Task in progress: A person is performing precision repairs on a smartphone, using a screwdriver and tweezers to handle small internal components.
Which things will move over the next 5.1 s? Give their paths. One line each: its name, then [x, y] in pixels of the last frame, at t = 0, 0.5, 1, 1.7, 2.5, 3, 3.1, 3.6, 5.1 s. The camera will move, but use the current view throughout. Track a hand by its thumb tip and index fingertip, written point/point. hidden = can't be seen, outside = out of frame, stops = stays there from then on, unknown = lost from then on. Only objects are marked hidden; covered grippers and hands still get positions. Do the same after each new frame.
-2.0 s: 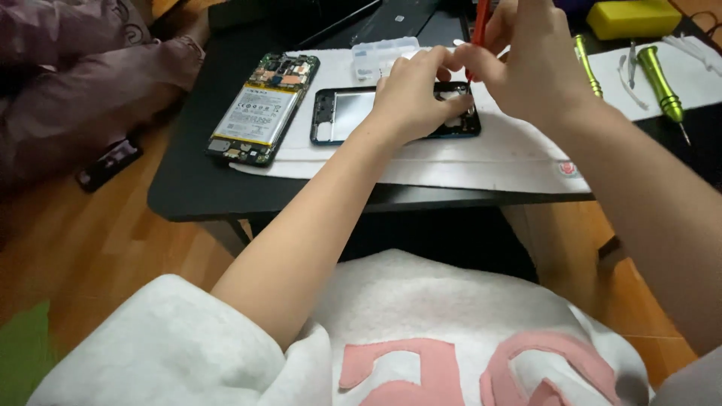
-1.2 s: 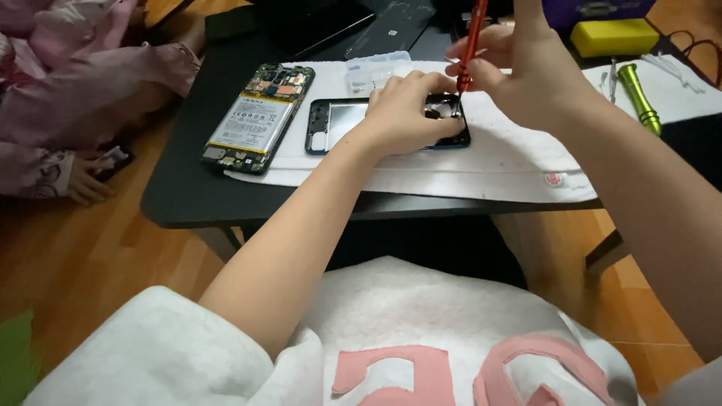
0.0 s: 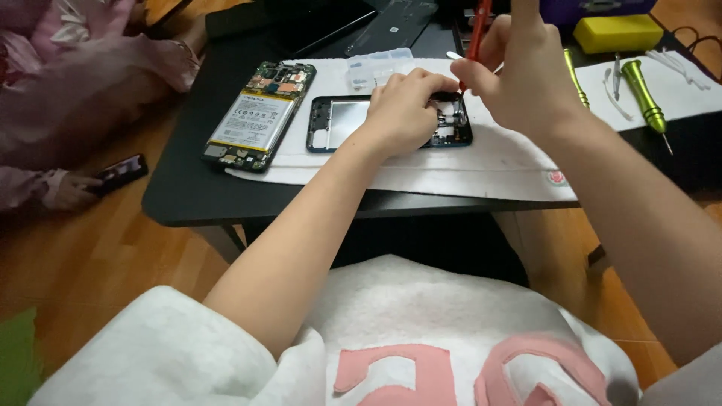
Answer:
red precision screwdriver: [476, 34] [481, 26] [486, 30] [473, 33] [565, 47] [560, 52] [558, 54] [553, 54] [547, 56]
left hand: [428, 102]/[458, 87] [425, 105]/[458, 89] [424, 107]/[458, 89] [426, 105]/[455, 88] [376, 64]/[387, 66] [365, 82]/[376, 70] [367, 82]/[375, 75] [365, 95]/[367, 97] [357, 92]/[385, 86]
right hand: [458, 63]/outside [457, 64]/outside [469, 62]/outside [471, 67]/outside [540, 47]/outside [532, 52]/[613, 5] [532, 53]/[611, 8] [529, 52]/[631, 9] [522, 56]/[620, 5]

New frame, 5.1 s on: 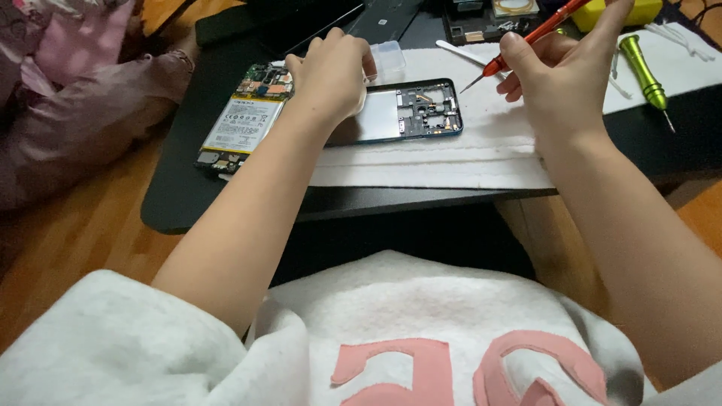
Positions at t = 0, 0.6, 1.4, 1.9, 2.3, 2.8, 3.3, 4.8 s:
red precision screwdriver: [535, 36] [531, 38] [529, 39] [531, 36] [522, 33] [510, 34] [505, 37] [523, 33]
left hand: [346, 87]/[374, 79] [340, 85]/[370, 84] [338, 82]/[362, 77] [348, 78]/[366, 67] [425, 80]/[427, 83] [414, 93]/[425, 100] [423, 92]/[427, 101] [421, 77]/[427, 86]
right hand: [508, 38]/outside [508, 37]/outside [504, 41]/outside [504, 39]/outside [496, 36]/outside [487, 37]/[500, 17] [476, 48]/[496, 36] [482, 37]/[492, 35]

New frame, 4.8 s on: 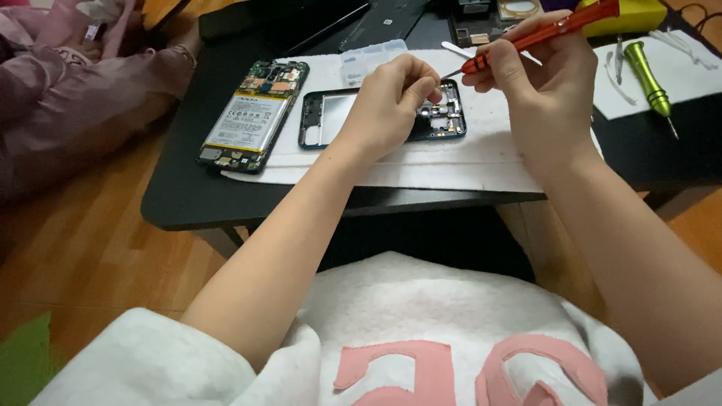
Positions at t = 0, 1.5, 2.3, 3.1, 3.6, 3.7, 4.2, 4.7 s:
red precision screwdriver: [535, 37] [478, 40] [482, 46] [491, 46] [493, 48] [492, 47] [482, 45] [477, 32]
left hand: [429, 79]/[434, 88] [433, 106]/[453, 112] [437, 105]/[453, 114] [434, 105]/[450, 108] [433, 110]/[451, 113] [434, 110]/[450, 113] [432, 107]/[451, 106] [456, 122]/[456, 91]
right hand: [494, 41]/[503, 38] [461, 70]/[467, 54] [465, 82]/[466, 71] [470, 71]/[479, 57] [474, 64]/[485, 47] [473, 64]/[485, 48] [469, 64]/[471, 56] [461, 55]/outside

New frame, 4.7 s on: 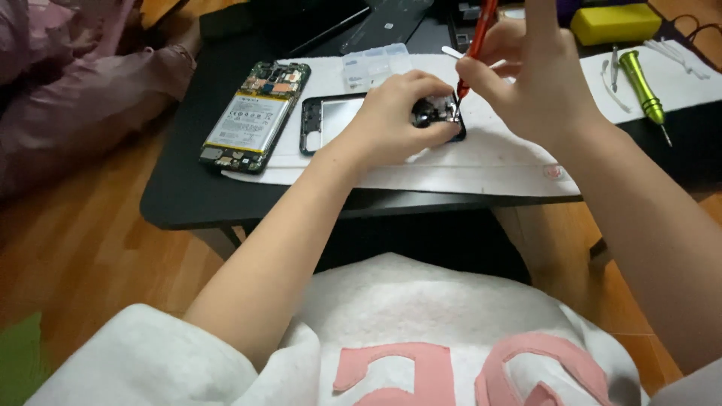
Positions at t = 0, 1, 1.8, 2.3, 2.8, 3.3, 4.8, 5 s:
right hand: [463, 62]/outside [447, 72]/outside [465, 72]/outside [466, 79]/outside [471, 75]/outside [471, 79]/outside [477, 70]/outside [454, 65]/outside

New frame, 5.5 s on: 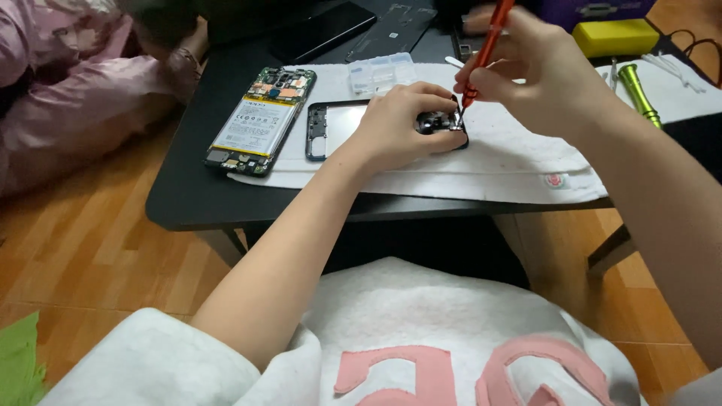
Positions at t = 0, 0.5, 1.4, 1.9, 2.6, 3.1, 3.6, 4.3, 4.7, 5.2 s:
red precision screwdriver: [487, 47] [492, 51] [504, 124] stops
small black phone component: hidden hidden hidden hidden hidden hidden hidden [513, 41] [517, 24] [466, 69]
left hand: [464, 135]/[460, 117] [463, 136]/[458, 116] [457, 130]/[450, 107] [456, 133]/[455, 108] [441, 125]/[443, 108] [438, 123]/[442, 116] [439, 124]/[443, 121] [440, 124]/[442, 123] [449, 124]/[448, 120] [437, 134]/[433, 86]
right hand: [472, 76]/[465, 30] [465, 68]/[486, 89] unknown

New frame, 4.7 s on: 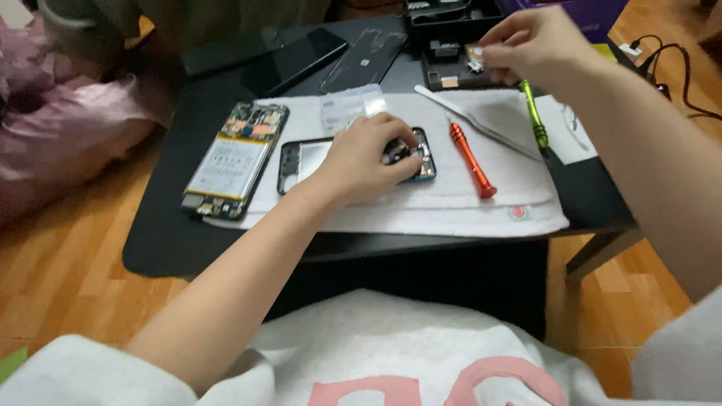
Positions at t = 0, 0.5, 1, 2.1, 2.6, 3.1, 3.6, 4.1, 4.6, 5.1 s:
small black phone component: [478, 55] [431, 109] [452, 134] [457, 122] [457, 132] [448, 139] [446, 134] [445, 133] stops
left hand: [419, 159]/[417, 153] [407, 172]/[401, 123] [444, 173]/[432, 133] [445, 160]/[429, 120] [453, 170]/[433, 131] stops
right hand: [480, 54]/[481, 51] [425, 119]/[418, 103] [459, 141]/[450, 130] [467, 134]/[455, 119] [465, 142]/[457, 123] [463, 142]/[447, 123] [456, 128]/[452, 118] [456, 137]/[448, 123] [454, 139]/[447, 124] [450, 139]/[443, 126]

